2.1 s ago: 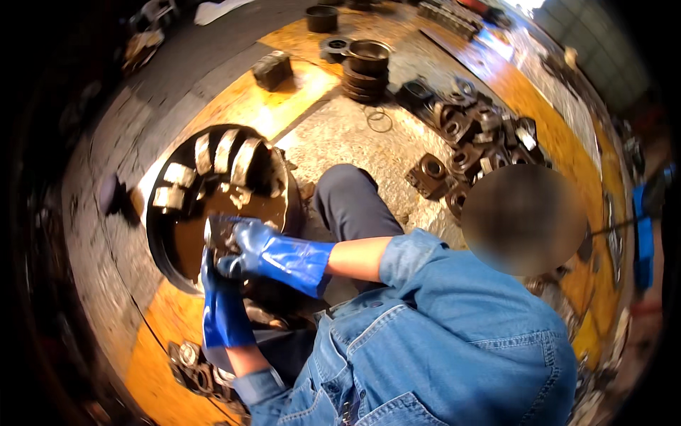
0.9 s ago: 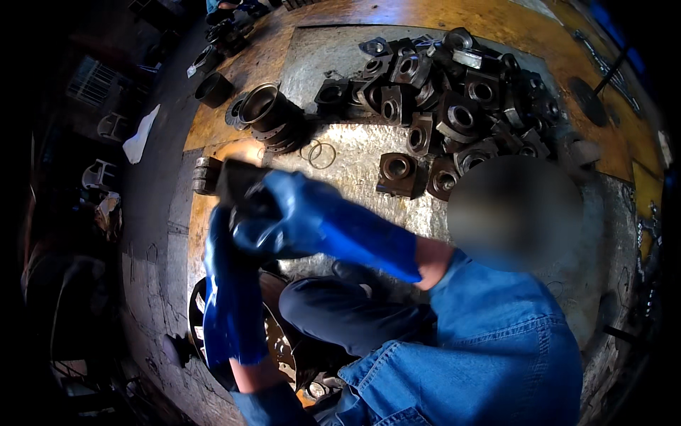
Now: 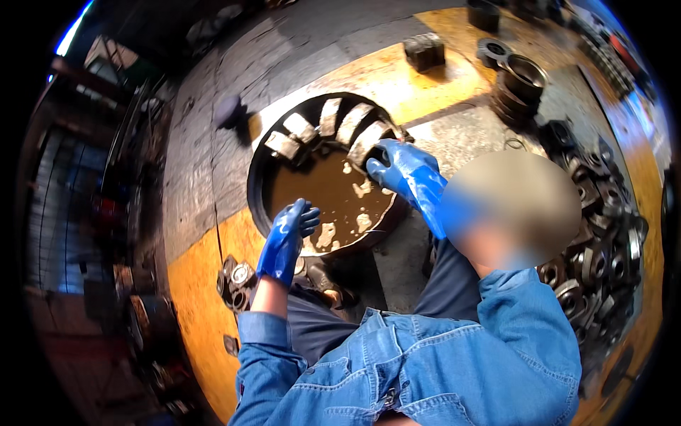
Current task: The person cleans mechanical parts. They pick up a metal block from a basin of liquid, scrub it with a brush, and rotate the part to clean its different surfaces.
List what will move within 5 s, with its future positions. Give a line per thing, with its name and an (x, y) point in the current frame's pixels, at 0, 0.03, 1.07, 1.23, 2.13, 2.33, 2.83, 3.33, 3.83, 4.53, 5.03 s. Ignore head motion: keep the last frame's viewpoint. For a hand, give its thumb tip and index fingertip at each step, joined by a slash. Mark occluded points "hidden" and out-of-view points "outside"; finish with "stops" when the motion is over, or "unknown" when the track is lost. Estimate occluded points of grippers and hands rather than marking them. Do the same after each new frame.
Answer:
metal bearing block with round bore: (284, 147) (284, 147) (286, 150) (291, 157) (324, 199) (314, 202) (314, 202) (317, 207) (313, 201) (300, 211) (304, 206)
thin metal rod tool: hidden hidden hidden hidden hidden hidden (340, 199) (329, 183) (344, 194) (333, 209) (344, 207)
left hand: (300, 202)/(311, 206) (292, 204)/(303, 208) (269, 153)/(283, 153) (276, 160)/(292, 161) (303, 196)/(315, 203) (284, 218)/(286, 217) (309, 202)/(322, 202) (305, 192)/(303, 199) (328, 215)/(305, 212) (302, 222)/(294, 226) (314, 218)/(302, 218)
right hand: (371, 165)/(383, 146) (364, 166)/(375, 147) (353, 207)/(367, 206) (357, 193)/(371, 195) (381, 243)/(377, 236) (354, 222)/(361, 220) (364, 186)/(363, 195) (355, 197)/(352, 190) (367, 206)/(365, 204) (355, 219)/(353, 215) (363, 211)/(364, 207)

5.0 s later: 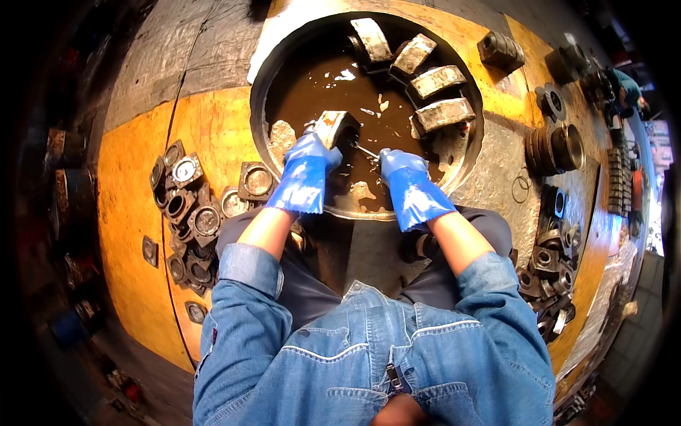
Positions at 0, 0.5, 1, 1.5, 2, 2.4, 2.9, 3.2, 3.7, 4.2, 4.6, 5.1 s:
metal bearing block with round bore: (336, 132) (332, 133) (334, 131) (333, 131) (330, 133) (329, 134) (325, 144) (329, 137) (338, 130) (322, 140) stops
thin metal rod tool: (368, 152) (364, 154) (367, 155) (363, 169) (359, 170) (372, 177) (401, 205) hidden hidden hidden hidden hidden
left hand: (334, 150)/(311, 139) (329, 151)/(308, 137) (330, 149)/(308, 135) (329, 150)/(306, 136) (326, 151)/(305, 138) (337, 140)/(312, 139) (321, 129)/(319, 136) (322, 124)/(319, 134) (315, 118)/(317, 133) (298, 124)/(293, 134) (298, 119)/(303, 145) (296, 125)/(299, 142)
right hand: (391, 170)/(390, 164) (385, 167)/(385, 162) (386, 167)/(387, 167) (385, 184)/(382, 178) (383, 185)/(381, 183) (399, 185)/(396, 181) (418, 209)/(413, 194) (441, 144)/(440, 138) (439, 163)/(443, 168) (358, 123)/(350, 124) (376, 112)/(376, 115) (372, 108)/(368, 113)

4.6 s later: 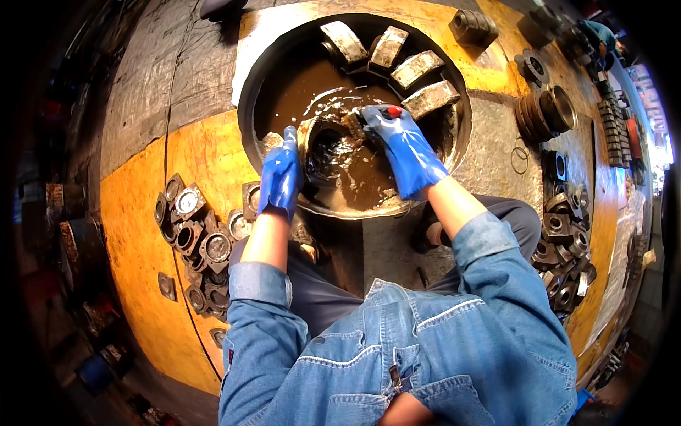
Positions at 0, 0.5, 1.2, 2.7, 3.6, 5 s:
scrub brush with red-tipped handle: (370, 120) (360, 115) (356, 133) (339, 146) (321, 154) (329, 137)
left hand: (292, 128)/(302, 153) (291, 134)/(297, 151) (298, 135)/(298, 131) (289, 144)/(290, 138) (304, 139)/(300, 141) (285, 164)/(289, 138)
right hand: (367, 108)/(368, 112) (362, 105)/(360, 111) (362, 121)/(350, 121) (360, 139)/(349, 138) (335, 181)/(335, 174) (328, 151)/(314, 145)

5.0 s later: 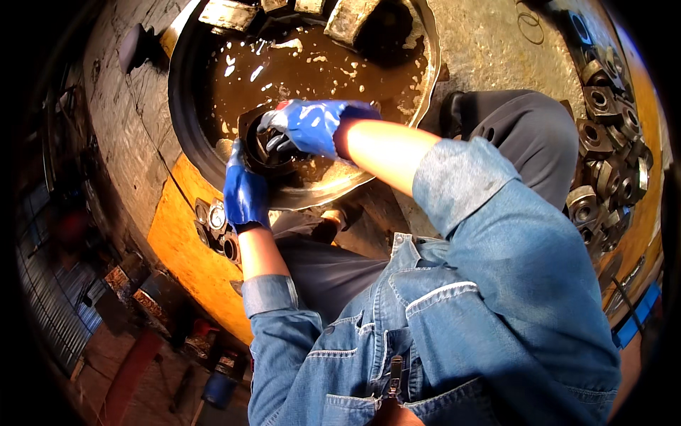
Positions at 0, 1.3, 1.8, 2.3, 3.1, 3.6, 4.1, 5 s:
left hand: (251, 169)/(243, 141) (249, 139)/(255, 140) (248, 166)/(243, 138) (255, 171)/(244, 139) (247, 138)/(253, 140) (254, 166)/(245, 136) (252, 139)/(252, 139) (254, 149)/(252, 130)
right hand: (283, 132)/(268, 133) (282, 137)/(280, 135) (293, 101)/(281, 106) (286, 123)/(288, 118) (301, 149)/(298, 141) (289, 134)/(282, 118) (300, 117)/(293, 101) (294, 150)/(295, 139)

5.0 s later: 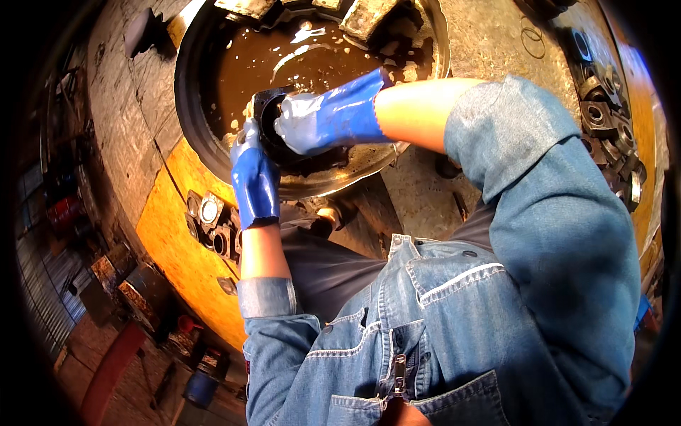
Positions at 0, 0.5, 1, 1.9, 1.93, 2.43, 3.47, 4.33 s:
scrub brush with red-tipped handle: (292, 107) (292, 106) (298, 108) (276, 120) (275, 120) (282, 105) (290, 116) (300, 101)
left hand: (261, 136)/(260, 117) (261, 143)/(256, 119) (257, 128)/(258, 132) (261, 136)/(259, 114) (261, 137)/(259, 115) (262, 136)/(261, 114) (261, 135)/(261, 117) (255, 121)/(264, 117)
right hand: (299, 142)/(300, 132) (285, 116)/(284, 111) (291, 117)/(294, 98) (300, 139)/(300, 128) (302, 138)/(302, 128) (280, 121)/(287, 121) (315, 140)/(314, 132) (288, 114)/(286, 104)

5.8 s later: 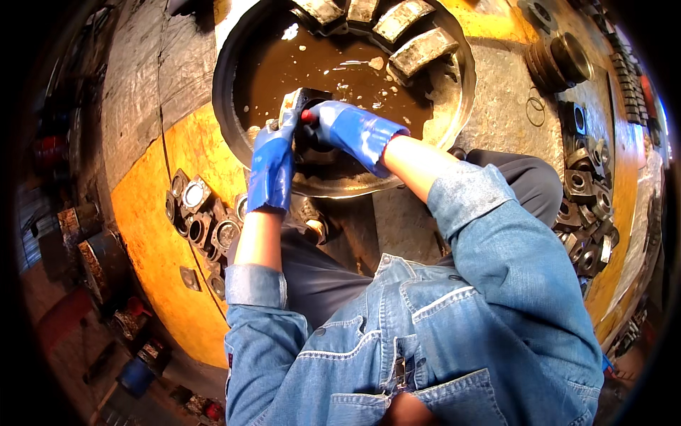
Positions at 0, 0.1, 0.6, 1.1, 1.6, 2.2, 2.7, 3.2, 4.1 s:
metal bearing block with round bore: (304, 119) (304, 118) (305, 112) (309, 112) (315, 107) (327, 93) (325, 101) stops
scrub brush with red-tipped handle: (309, 121) (319, 108) (343, 116) (346, 106) (336, 105) (370, 92) (354, 112) (356, 110) (352, 115)
left hand: (290, 110)/(294, 126) (293, 108)/(293, 121) (307, 104)/(304, 110) (312, 107)/(297, 116) (316, 109)/(301, 122) (330, 111)/(303, 111) (338, 109)/(305, 106) (330, 109)/(310, 106) (330, 108)/(306, 105)
right hand: (306, 131)/(312, 127) (311, 125)/(319, 124) (343, 117)/(329, 109) (347, 92)/(343, 99) (337, 124)/(343, 119) (347, 113)/(350, 104) (345, 130)/(350, 122) (350, 112)/(337, 102) (348, 119)/(346, 110)

